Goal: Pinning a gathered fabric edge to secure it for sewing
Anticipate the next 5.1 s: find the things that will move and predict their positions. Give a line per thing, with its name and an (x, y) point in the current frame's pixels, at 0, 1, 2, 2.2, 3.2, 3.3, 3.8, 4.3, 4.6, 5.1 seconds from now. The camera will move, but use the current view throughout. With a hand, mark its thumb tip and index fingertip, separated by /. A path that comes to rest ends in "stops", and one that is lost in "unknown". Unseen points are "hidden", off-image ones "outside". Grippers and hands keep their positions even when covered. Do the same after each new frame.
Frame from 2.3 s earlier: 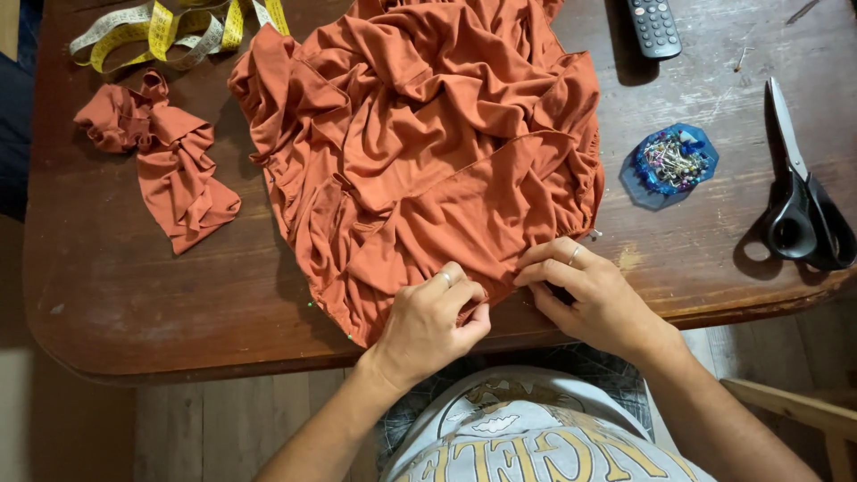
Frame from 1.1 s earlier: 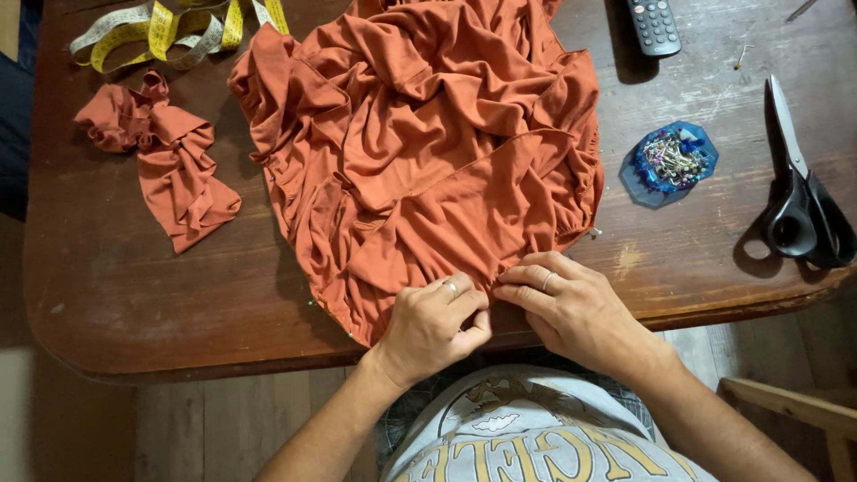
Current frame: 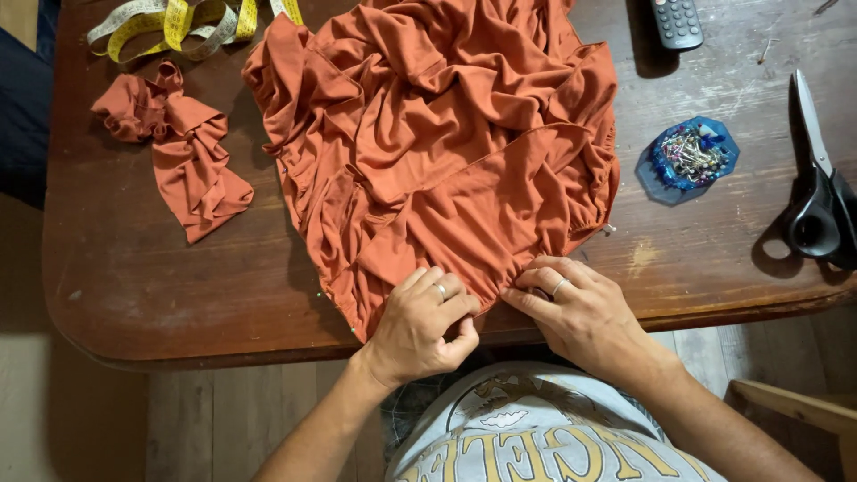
left hand: (467, 313)/(475, 314) (481, 307)/(488, 301) (481, 315)/(499, 300) (483, 315)/(497, 300) (475, 316)/(498, 315) (474, 317)/(499, 314) (473, 319)/(497, 313) (483, 322)/(510, 305) stops
right hand: (529, 296)/(510, 298) (526, 300)/(508, 298) (577, 280)/(543, 241) (582, 283)/(549, 241) (534, 261)/(522, 257) (534, 259)/(523, 254) (522, 257)/(528, 255) (524, 269)/(538, 254) (526, 260)/(538, 250) (525, 267)/(540, 252)

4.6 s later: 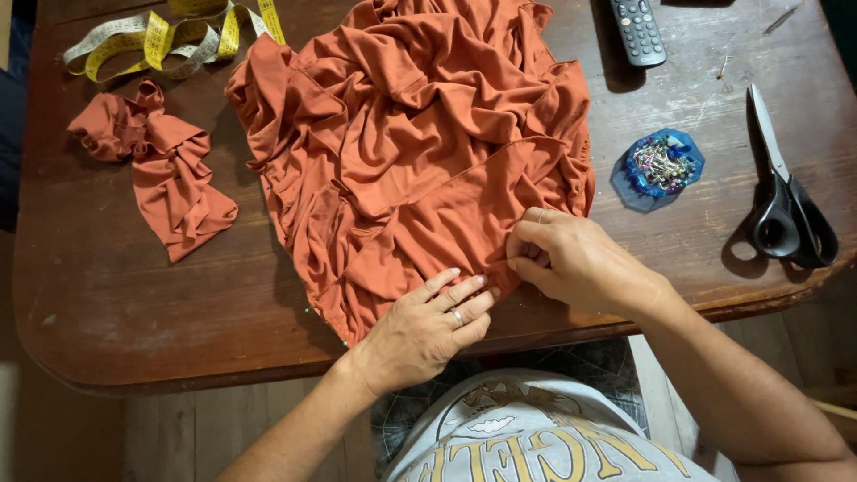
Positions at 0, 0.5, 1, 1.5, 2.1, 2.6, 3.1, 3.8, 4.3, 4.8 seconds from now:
right hand: (511, 268)/(522, 258) (510, 275)/(524, 260) (522, 288)/(522, 288) (523, 292)/(516, 293) (526, 301)/(509, 298) (531, 297)/(511, 298) (531, 297)/(514, 299) (524, 301)/(503, 293) (529, 302)/(508, 292) (652, 193)/(645, 176)

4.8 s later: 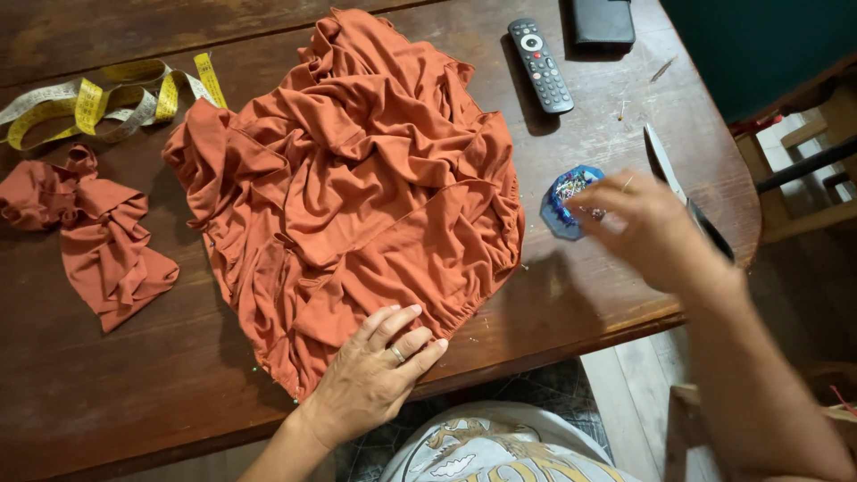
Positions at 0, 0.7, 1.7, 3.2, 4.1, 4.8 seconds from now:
right hand: (572, 225)/(564, 210) (572, 208)/(561, 196) (559, 238)/(550, 236) (444, 333)/(444, 333) (453, 363)/(458, 360) (457, 362)/(456, 359)

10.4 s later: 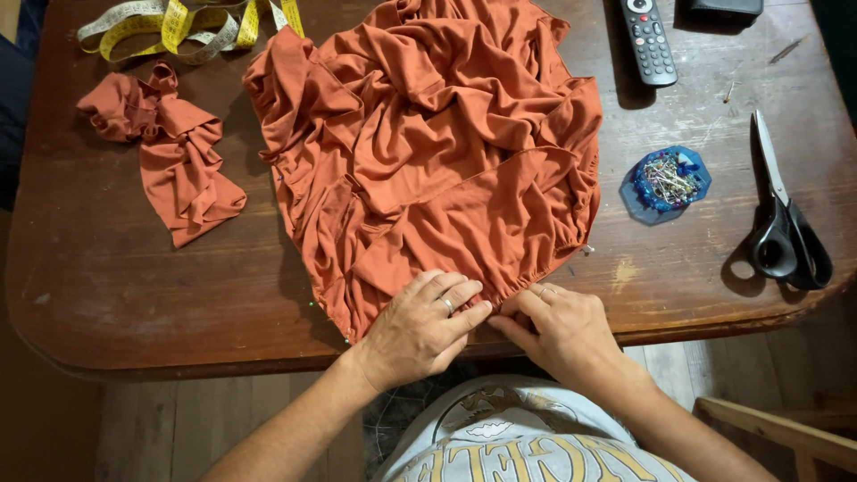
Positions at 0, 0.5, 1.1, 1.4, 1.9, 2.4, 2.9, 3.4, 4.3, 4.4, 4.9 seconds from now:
left hand: (474, 326)/(491, 304) (472, 325)/(492, 304) (473, 326)/(495, 305) (473, 328)/(493, 305) (472, 331)/(491, 304) (471, 326)/(487, 305) (470, 321)/(488, 303) (471, 324)/(493, 301) (472, 321)/(489, 299) (473, 322)/(488, 302) (500, 313)/(510, 293)
right hand: (498, 319)/(510, 314) (504, 326)/(513, 314) (506, 327)/(516, 319) (502, 324)/(515, 320) (501, 319)/(513, 315) (497, 315)/(509, 314) (495, 311)/(504, 305) (512, 314)/(498, 312) (522, 307)/(511, 301) (539, 302)/(531, 296) (610, 265)/(601, 252)

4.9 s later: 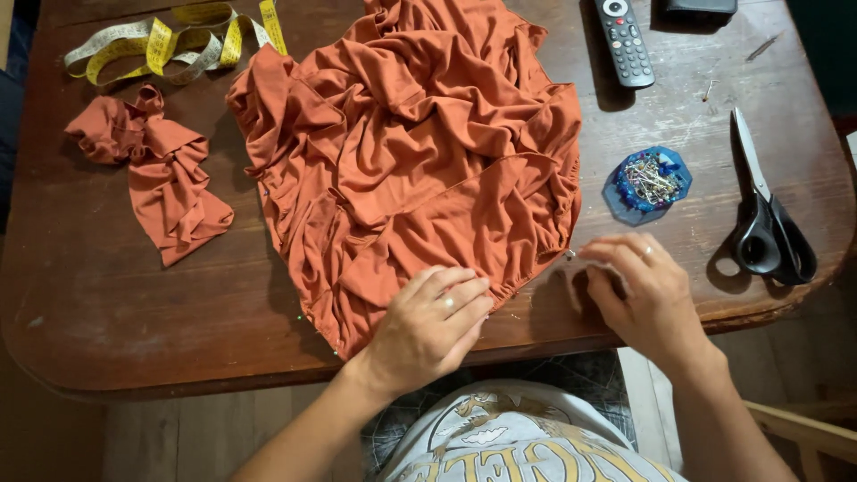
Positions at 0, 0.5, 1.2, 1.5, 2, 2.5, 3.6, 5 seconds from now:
left hand: (485, 319)/(494, 299) (479, 302)/(491, 282) (506, 189)/(501, 167) (456, 172)/(448, 176) (484, 240)/(498, 227) (498, 285)/(516, 269) (494, 292)/(507, 276) (500, 290)/(512, 290)
right hand: (593, 267)/(584, 254) (598, 209)/(589, 190) (556, 142)/(546, 107) (598, 108)/(587, 98) (550, 255)/(537, 250) (543, 269)/(528, 251) (532, 269)/(534, 270) (554, 288)/(538, 280)

